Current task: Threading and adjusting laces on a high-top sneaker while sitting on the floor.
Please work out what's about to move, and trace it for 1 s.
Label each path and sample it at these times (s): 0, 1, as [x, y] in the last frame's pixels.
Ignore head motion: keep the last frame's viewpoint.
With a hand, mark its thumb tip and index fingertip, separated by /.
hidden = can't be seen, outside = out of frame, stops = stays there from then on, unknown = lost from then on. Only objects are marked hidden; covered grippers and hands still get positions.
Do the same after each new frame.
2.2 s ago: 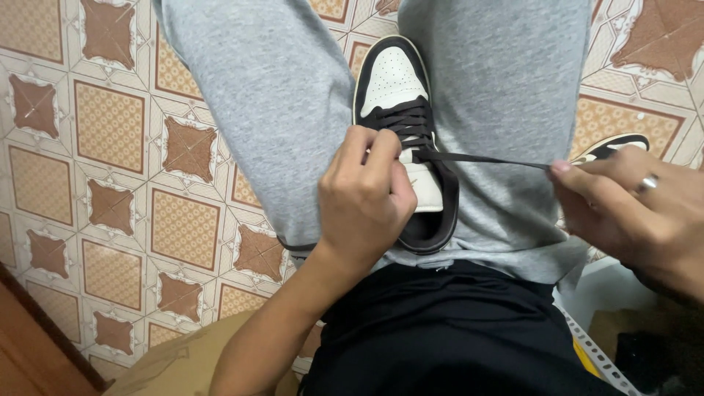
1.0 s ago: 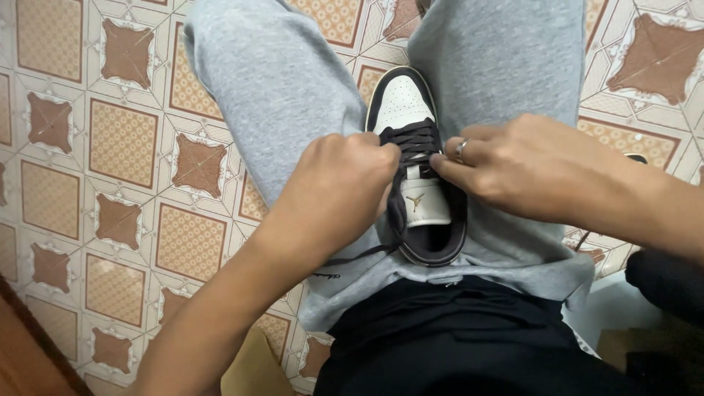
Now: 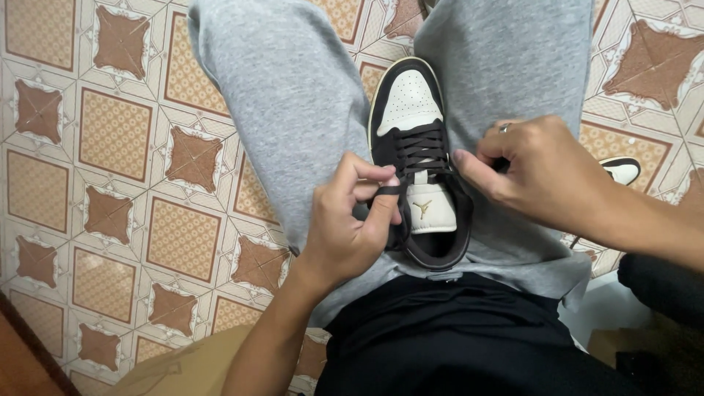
black shoelace: [416, 165] [397, 170]
left hand: [392, 194]/[387, 181] [347, 177]/[347, 169]
right hand: [464, 158]/[483, 175] [439, 169]/[449, 170]

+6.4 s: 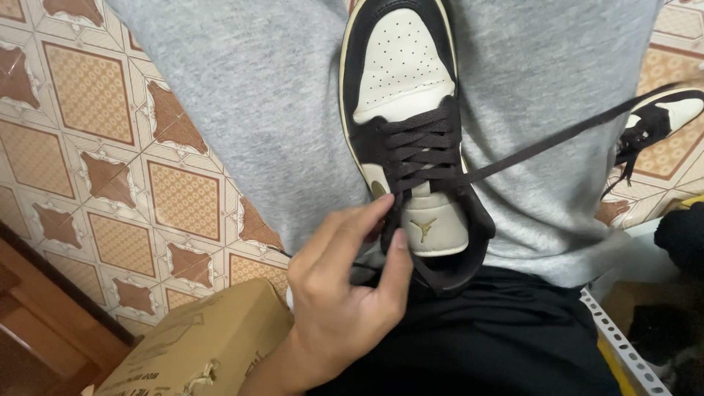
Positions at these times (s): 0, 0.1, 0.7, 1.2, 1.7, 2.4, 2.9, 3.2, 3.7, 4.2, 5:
black and white sneaker: [416, 143] [416, 145] [412, 143] [412, 141] [415, 135] [415, 144] [419, 143] [415, 142] [420, 146] [427, 146] [431, 142]
black shoelace: [435, 171] [436, 172] [427, 167] [431, 163] [439, 161] [430, 164] [433, 162] [429, 161] [435, 163] [440, 163] [436, 154]
left hand: [398, 239]/[385, 200] [390, 240]/[385, 200] [371, 229]/[373, 200] [396, 222]/[403, 172] [412, 182]/[407, 198] [387, 196]/[395, 187] [397, 186]/[400, 193] [405, 187]/[394, 193] [402, 179]/[386, 197] [381, 177]/[385, 187] [398, 184]/[407, 153]

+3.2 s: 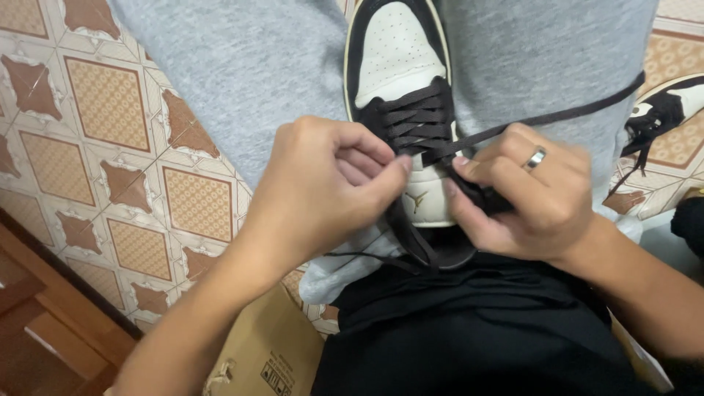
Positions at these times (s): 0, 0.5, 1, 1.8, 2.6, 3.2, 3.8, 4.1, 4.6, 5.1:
black and white sneaker: [410, 125] [415, 128] [422, 128] [425, 123] [428, 120] [432, 111] [427, 100] [424, 108] [418, 124] [413, 123]
black shoelace: [425, 143] [430, 143] [435, 144] [431, 135] [432, 128] [448, 135] [448, 133] [450, 138] [449, 142] [414, 123]
left hand: [401, 167]/[391, 174] [397, 159]/[382, 177] [379, 159]/[382, 168] [394, 165]/[401, 134] [391, 163]/[389, 90] [412, 203]/[422, 111] [410, 170]/[411, 106] [411, 174]/[403, 120] [426, 189]/[393, 140] [399, 180]/[390, 131]
right hand: [451, 175]/[464, 170] [452, 177]/[460, 178] [458, 176]/[464, 182] [467, 150]/[483, 145] [489, 119]/[513, 122] [538, 132]/[551, 150] [606, 121]/[604, 148] [608, 111]/[613, 136] [638, 78]/[632, 91] [455, 161]/[430, 138]

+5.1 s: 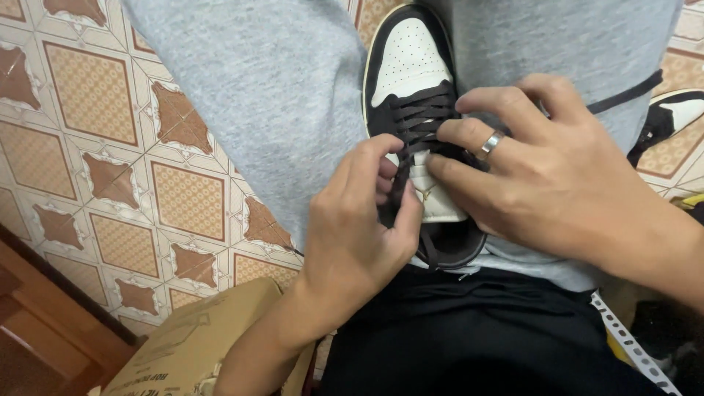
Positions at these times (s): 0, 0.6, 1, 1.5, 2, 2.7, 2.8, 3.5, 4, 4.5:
black shoelace: [422, 134] [419, 133] [418, 133] [426, 136] [435, 134] [430, 132] [426, 132] [421, 138] [414, 149] [416, 142]
left hand: [406, 191]/[398, 143] [405, 190]/[388, 138] [403, 191]/[397, 134] [410, 188]/[409, 145] [403, 151]/[404, 151] [391, 144]/[377, 153] [383, 151]/[371, 160] [399, 158]/[401, 140] [376, 145]/[379, 153] [386, 159]/[398, 123]
right hand: [462, 172]/[438, 149] [452, 157]/[436, 129] [468, 164]/[459, 146] [481, 153]/[478, 151] [458, 166]/[467, 139] [467, 191]/[451, 125] [469, 199]/[453, 124] [470, 193]/[455, 132] [475, 206]/[457, 143] [483, 193]/[463, 126]

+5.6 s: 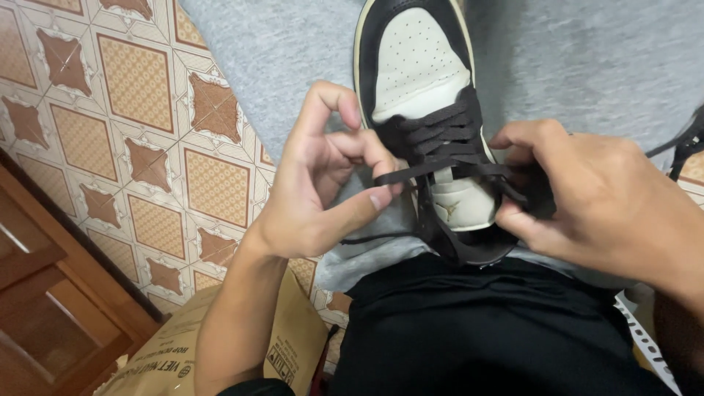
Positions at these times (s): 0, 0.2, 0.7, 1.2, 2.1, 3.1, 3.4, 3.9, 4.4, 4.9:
black and white sneaker: [433, 132] [435, 131] [436, 132] [450, 129] [452, 124] [441, 124] [446, 123] [448, 142] [453, 154] [453, 154]
black shoelace: [431, 165] [413, 167] [377, 191] [382, 187] [384, 200] [347, 189] [356, 192] [377, 224] [517, 223] [532, 198]
left hand: [384, 194]/[353, 126] [340, 200]/[306, 124] [251, 231]/[203, 180] [267, 252]/[209, 190] [256, 275]/[200, 233] [149, 247]/[70, 189] [177, 210]/[123, 221] [320, 295]/[295, 329] [385, 224]/[346, 176] [379, 183]/[396, 176]
right hand: [513, 206]/[510, 133] [515, 196]/[515, 122] [513, 201]/[512, 125] [512, 173]/[519, 129] [510, 195]/[495, 154] [490, 169]/[481, 150] [496, 172]/[482, 151] [429, 170]/[417, 147] [702, 171]/[593, 146] outside/[661, 179]

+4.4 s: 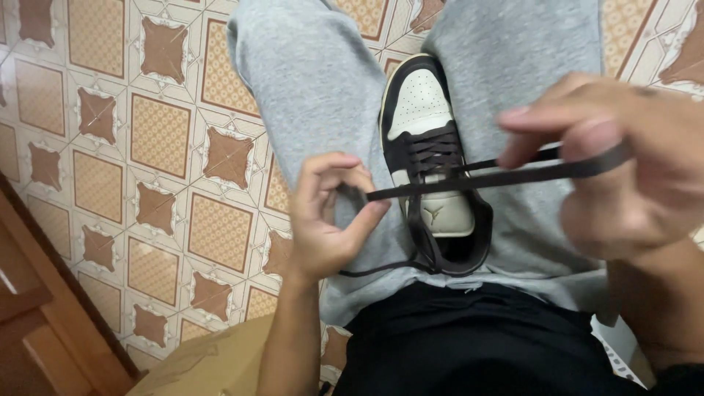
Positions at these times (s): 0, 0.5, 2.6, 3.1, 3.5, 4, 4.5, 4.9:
black shoelace: [473, 183] [485, 176] [342, 240] [398, 213] [485, 209] [505, 199] [460, 127] [478, 120]
left hand: [385, 207]/[358, 163] [379, 181]/[392, 175] unknown
right hand: [552, 126]/[505, 125] [588, 142]/[549, 147] [445, 190]/[460, 194] [513, 191]/[523, 209] [680, 175]/[689, 180] outside [674, 70]/[625, 95] [634, 47]/[578, 88]

